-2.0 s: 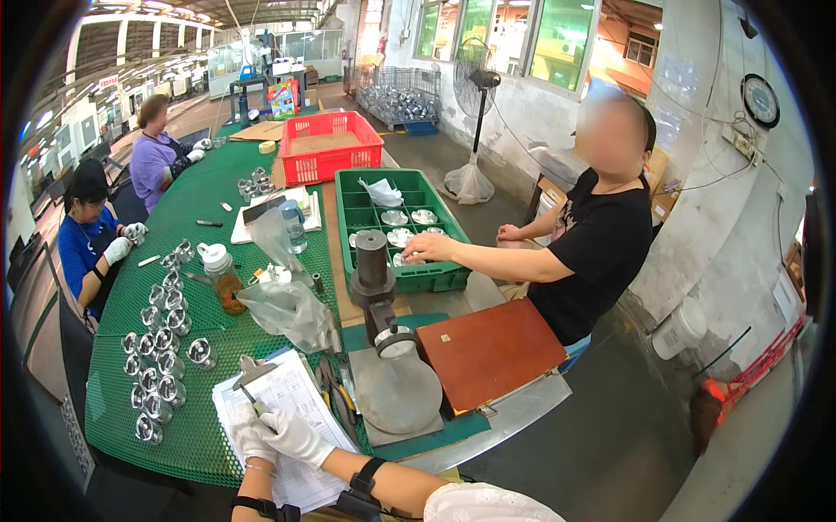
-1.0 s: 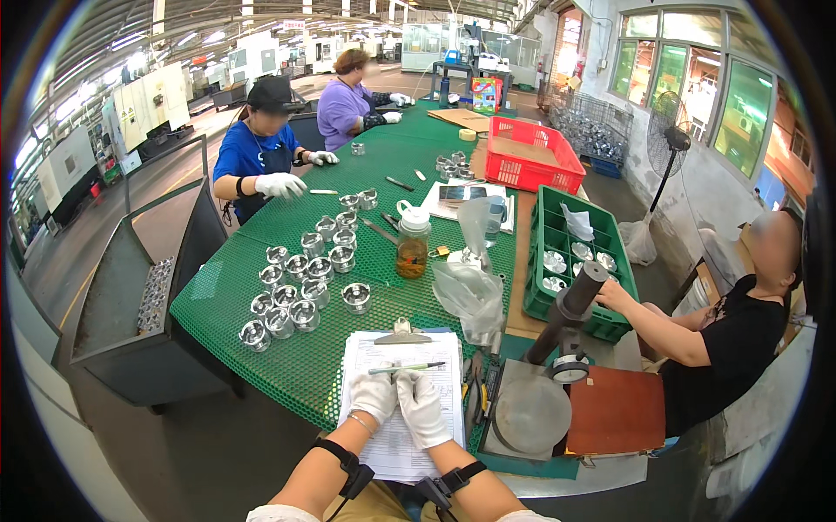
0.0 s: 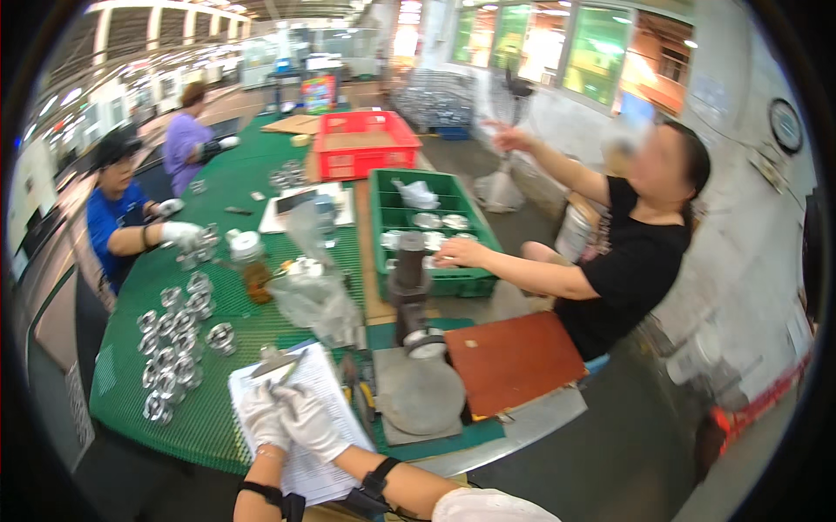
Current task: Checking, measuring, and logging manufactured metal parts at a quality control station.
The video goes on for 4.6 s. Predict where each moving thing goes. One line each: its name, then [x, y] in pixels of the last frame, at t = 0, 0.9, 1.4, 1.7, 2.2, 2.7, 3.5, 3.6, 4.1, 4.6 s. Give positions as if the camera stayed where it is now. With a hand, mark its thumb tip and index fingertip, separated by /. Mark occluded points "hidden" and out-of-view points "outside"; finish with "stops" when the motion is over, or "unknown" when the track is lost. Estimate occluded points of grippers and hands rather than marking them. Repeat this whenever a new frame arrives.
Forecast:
light green pen: [283, 376] [299, 371] [297, 390] [317, 388] [314, 390] [300, 386] [291, 378] [293, 375] [291, 375] [280, 373]
left hand: [278, 397]/[265, 383] [284, 395]/[284, 397] [287, 402]/[286, 397] [302, 402]/[299, 394] [306, 402]/[299, 394] [301, 398]/[296, 396] [301, 392]/[292, 399] [299, 392]/[291, 399] [296, 394]/[289, 399] [279, 389]/[272, 390]
right hand: [284, 406]/[281, 389] [289, 389]/[291, 381] [288, 394]/[290, 389] [304, 390]/[303, 386] [308, 389]/[304, 389] [301, 392]/[303, 387] outside outside outside outside

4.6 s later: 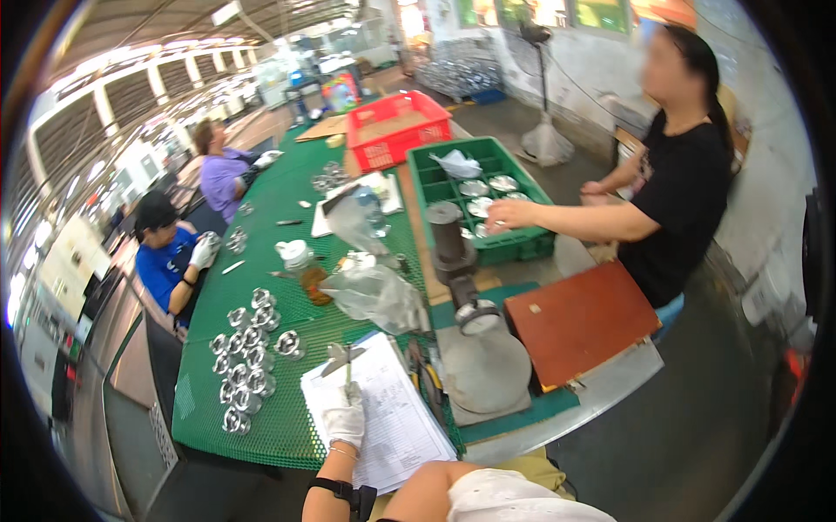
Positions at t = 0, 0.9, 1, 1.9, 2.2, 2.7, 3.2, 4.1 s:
light green pen: [349, 371] [357, 367] [353, 368] [359, 367] [375, 366] [380, 367] [378, 348] [373, 389]
left hand: [351, 385]/[344, 387] [359, 384]/[350, 378] [359, 386]/[349, 378] [361, 385]/[362, 392] [373, 386]/[373, 388] [382, 386]/[376, 386] [377, 383]/[374, 386] [383, 390]/[377, 379]
right hand: outside outside outside [362, 396]/[360, 402] [375, 359]/[371, 350] [370, 359]/[366, 354] [375, 353]/[372, 346] [377, 400]/[382, 388]

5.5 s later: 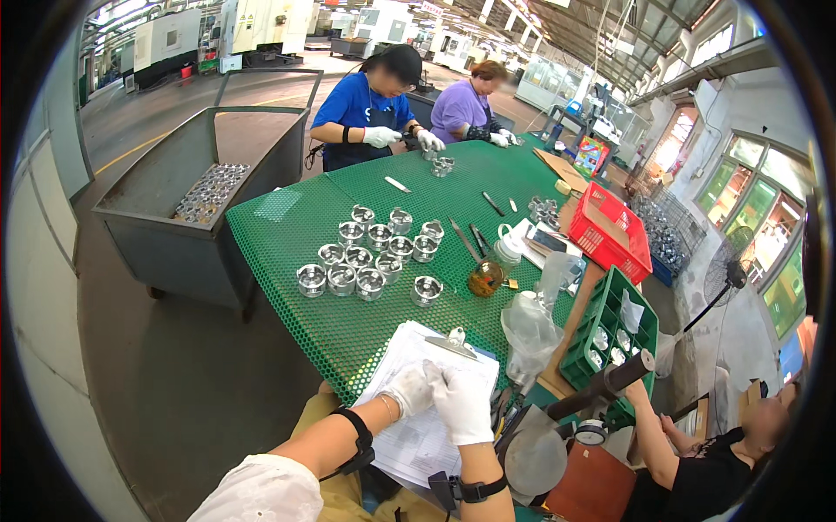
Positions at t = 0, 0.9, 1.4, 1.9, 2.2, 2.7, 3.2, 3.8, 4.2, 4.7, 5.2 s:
light green pen: hidden [435, 342] [450, 365] [462, 372] [468, 375] [440, 361] [417, 458] outside outside outside outside
left hand: [435, 386]/[436, 380] [436, 382]/[436, 375] [435, 379]/[439, 373] [433, 380]/[431, 371] [433, 372]/[428, 357] [433, 373]/[430, 356] [425, 368]/[425, 359] [453, 373]/[454, 354] [480, 464]/[495, 462] [482, 502]/[494, 501] outside
right hand: [430, 372]/[437, 378] [425, 345]/[433, 347] [427, 367]/[456, 340] [430, 374]/[434, 366] [455, 376]/[451, 375] [445, 377]/[438, 374] [415, 466]/[411, 451] outside outside outside outside

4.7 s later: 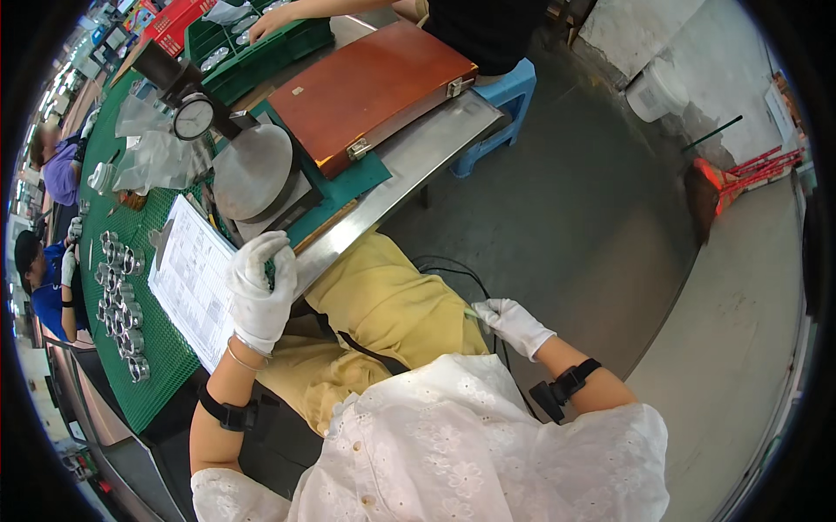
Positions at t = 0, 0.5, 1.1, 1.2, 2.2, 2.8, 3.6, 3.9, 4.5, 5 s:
light green pen: [475, 315] [474, 319] [467, 332] [467, 332] hidden hidden hidden hidden hidden hidden
left hand: [284, 255]/[280, 242] [468, 328]/[444, 324] [450, 338]/[443, 337] [449, 338]/[442, 337] [473, 325]/[466, 325] [477, 334]/[473, 326] [210, 243]/[218, 252] [185, 249]/[185, 253] [199, 258]/[185, 249] [193, 251]/[188, 252]
right hand: [474, 315]/[471, 322] [472, 299]/[470, 308] [479, 294]/[460, 299] [481, 296]/[459, 297] [487, 325]/[476, 322] [481, 335]/[465, 317] [442, 262]/[419, 271] [306, 287]/[291, 301] [168, 268]/[165, 267] [190, 254]/[188, 253]

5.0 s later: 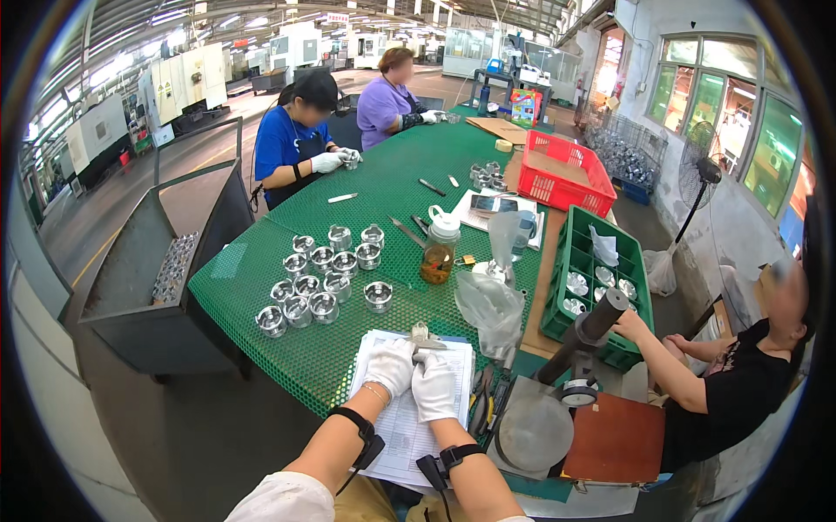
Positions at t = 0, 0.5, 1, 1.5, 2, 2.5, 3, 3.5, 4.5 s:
left hand: [416, 359]/[411, 351] [414, 357]/[406, 350] [415, 353]/[410, 348] [411, 354]/[408, 349] [408, 352]/[402, 345] [408, 353]/[403, 346] [410, 352]/[404, 346] [415, 353]/[408, 351] [407, 344]/[402, 338]
right hand: [418, 365]/[416, 360] [417, 362]/[418, 357] [420, 365]/[421, 354] [416, 365]/[419, 355] [412, 362]/[415, 352] [412, 363]/[416, 353] [413, 364]/[416, 354] [421, 364]/[422, 354] [397, 421]/[392, 414]

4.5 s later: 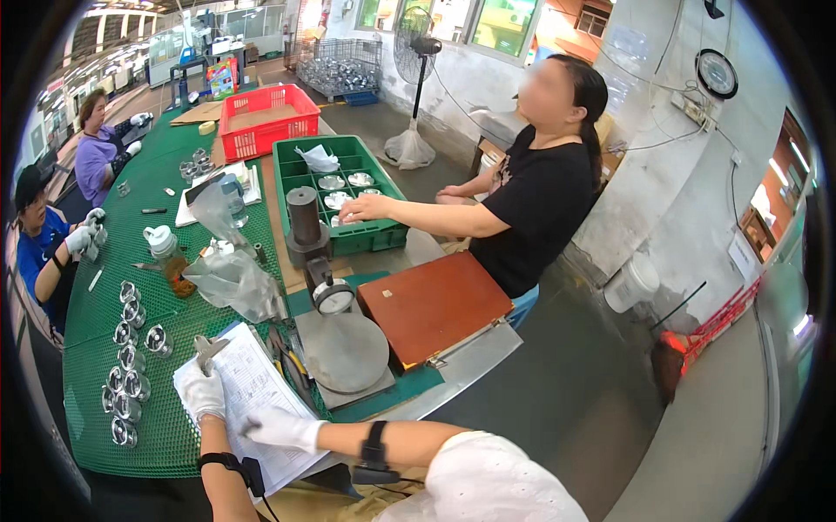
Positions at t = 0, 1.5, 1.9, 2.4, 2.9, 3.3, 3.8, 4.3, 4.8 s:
reddish-brown wooden case with hinged lid: [434, 308] [434, 308] [434, 308] [434, 308] [434, 308] [435, 305] [446, 295] [448, 301] [447, 294]
small steel gauge block: hidden hidden hidden [383, 285] [482, 326] [502, 329] [508, 346] [496, 343] [483, 288]
left hand: [206, 364]/[201, 362] [245, 386]/[234, 383] [249, 388]/[240, 387] [249, 382]/[239, 382] [408, 394]/[400, 388] [447, 359]/[444, 356] [448, 323]/[441, 324] [425, 269]/[423, 262] [418, 258]/[415, 250]
right hand: [253, 432]/[246, 430] [433, 340]/[447, 356] [346, 299]/[352, 294] [381, 285]/[386, 286] [489, 317]/[484, 316] [511, 314]/[509, 319] [504, 330]/[499, 332] [491, 326]/[487, 326] [487, 290]/[486, 284]

